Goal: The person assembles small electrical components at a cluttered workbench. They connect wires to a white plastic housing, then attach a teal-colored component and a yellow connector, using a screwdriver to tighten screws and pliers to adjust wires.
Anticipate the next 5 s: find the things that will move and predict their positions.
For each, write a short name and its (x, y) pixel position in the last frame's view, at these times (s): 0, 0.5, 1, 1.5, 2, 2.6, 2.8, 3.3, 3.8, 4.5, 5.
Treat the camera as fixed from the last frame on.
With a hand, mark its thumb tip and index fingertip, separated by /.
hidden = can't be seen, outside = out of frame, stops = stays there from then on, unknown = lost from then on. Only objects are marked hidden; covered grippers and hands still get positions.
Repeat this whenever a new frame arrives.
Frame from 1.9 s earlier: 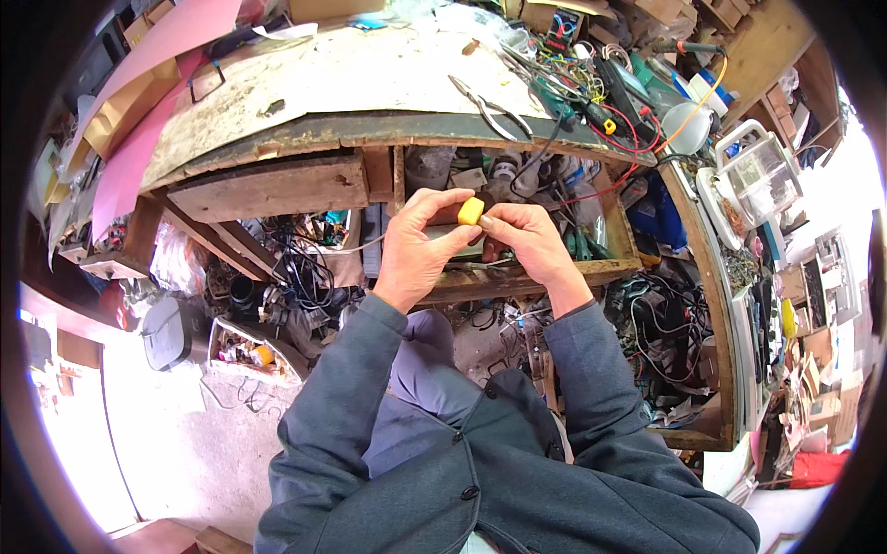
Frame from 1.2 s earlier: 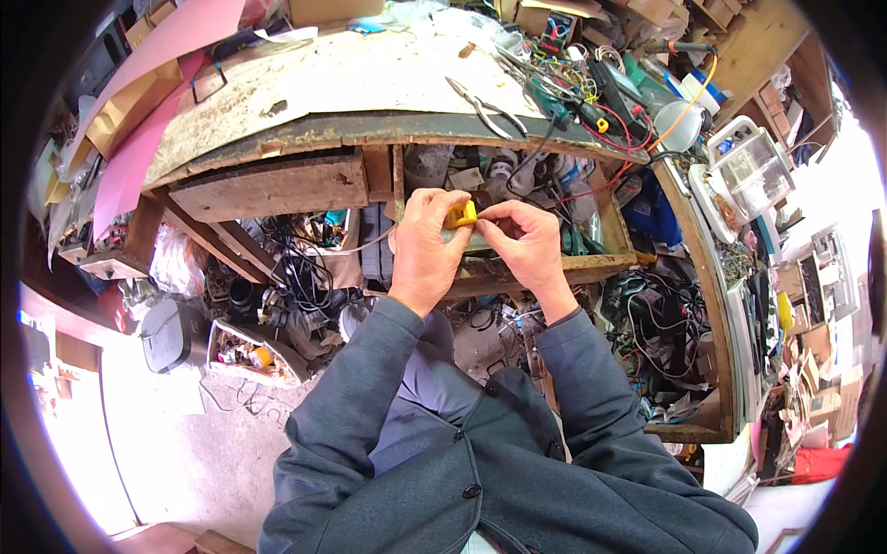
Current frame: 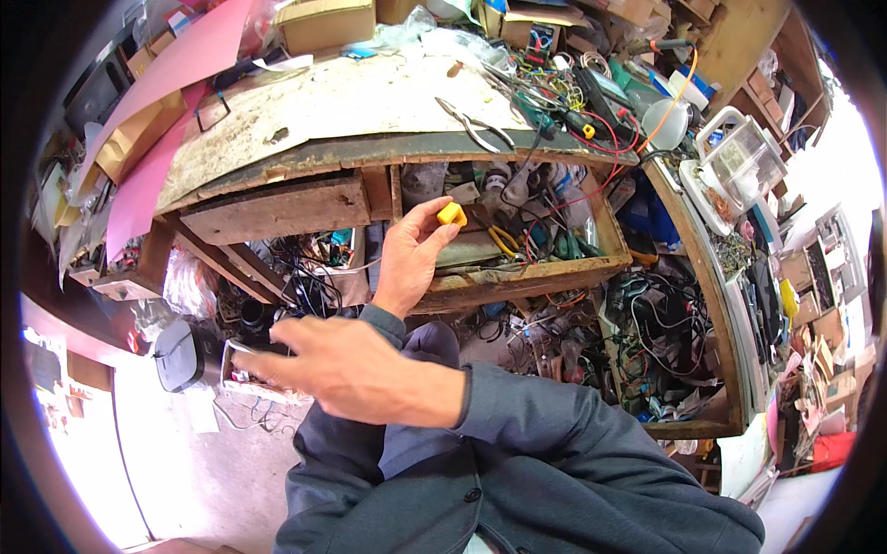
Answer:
yellow plastic magnetizer block: (452, 215) (462, 221) (472, 224) (480, 227) (481, 225) (480, 226) (481, 227) (474, 224) (475, 226) stops
left hand: (458, 229)/(452, 201) (467, 236)/(460, 211) (470, 239)/(463, 214) (477, 247)/(471, 217) (473, 245)/(467, 215) (470, 244)/(465, 207) (471, 246)/(465, 207) (467, 240)/(460, 208) (465, 241)/(463, 218) (468, 240)/(465, 236) (476, 247)/(475, 215)
right hand: (297, 372)/(263, 347) (472, 226)/(469, 211) (484, 227)/(475, 212) (496, 218)/(481, 214) (489, 232)/(481, 208) (487, 243)/(487, 222) (487, 248)/(487, 223) (483, 237)/(477, 210) (481, 229)/(474, 214) (484, 228)/(472, 217) (491, 222)/(479, 211)

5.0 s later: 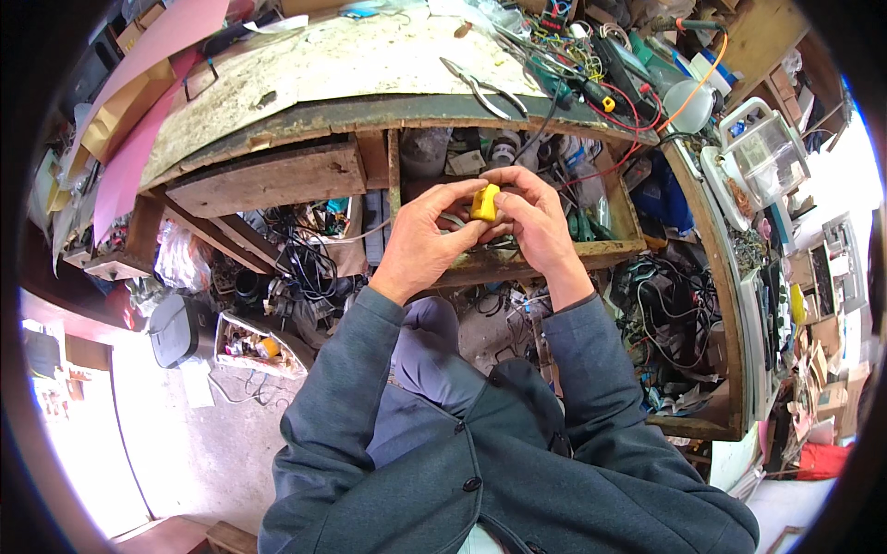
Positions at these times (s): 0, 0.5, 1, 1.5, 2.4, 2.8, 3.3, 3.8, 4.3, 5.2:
yellow plastic magnetizer block: (486, 202) (481, 199) (484, 202) (484, 198) (471, 200) (477, 194) outside hidden outside (485, 39)
left hand: (480, 223)/(481, 188) (476, 220)/(475, 188) (480, 223)/(477, 192) (478, 223)/(472, 185) (472, 214)/(462, 184) (472, 216)/(466, 179) (475, 213)/(472, 195) (475, 211)/(475, 201) stops
right hand: (498, 195)/(485, 183) (487, 211)/(477, 185) (491, 209)/(482, 190) (491, 215)/(494, 178) (487, 210)/(482, 189) (489, 205)/(487, 175) outside unknown

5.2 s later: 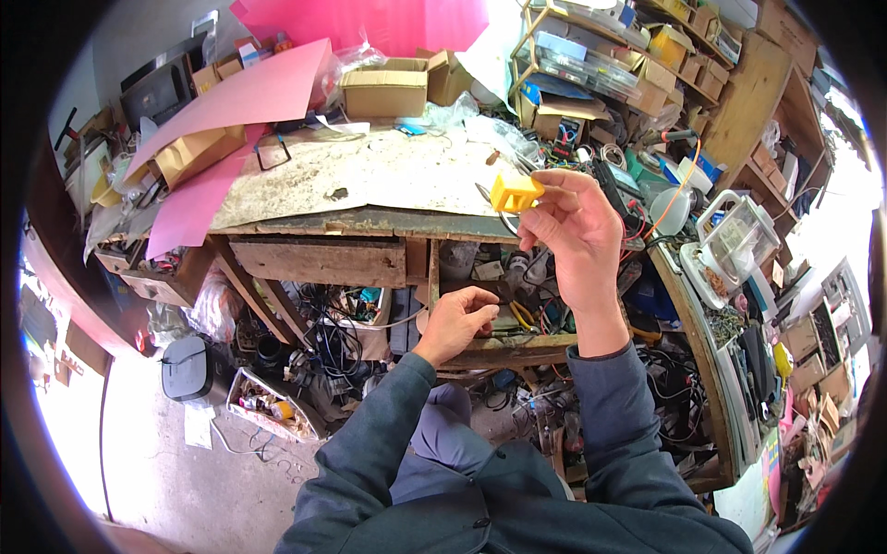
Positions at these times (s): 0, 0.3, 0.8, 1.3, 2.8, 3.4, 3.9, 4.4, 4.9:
yellow plastic magnetizer block: (516, 193) (534, 212) (599, 267) (574, 267) (567, 268) stops
right hand: (526, 212)/(534, 175) (548, 229)/(554, 197) (600, 269)/(602, 261) (578, 274)/(582, 263) (553, 299)/(550, 281) (561, 275)/(565, 270) (563, 268)/(568, 266) (564, 266)/(562, 262) (556, 295)/(563, 298)

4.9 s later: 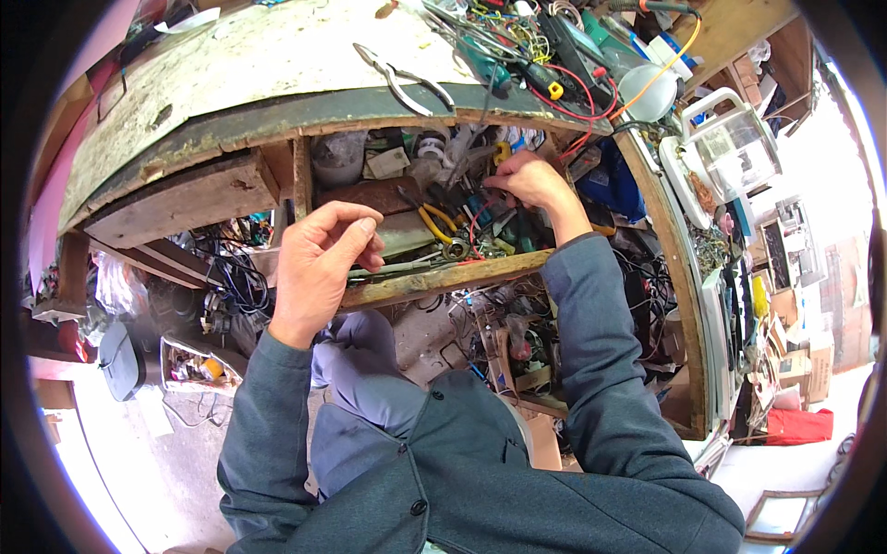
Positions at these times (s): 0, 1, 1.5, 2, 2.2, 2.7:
right hand: (486, 187)/(496, 189) (514, 202)/(501, 184) (502, 206)/(502, 197) (497, 217)/(487, 208) (500, 224)/(487, 216) (492, 207)/(495, 195)

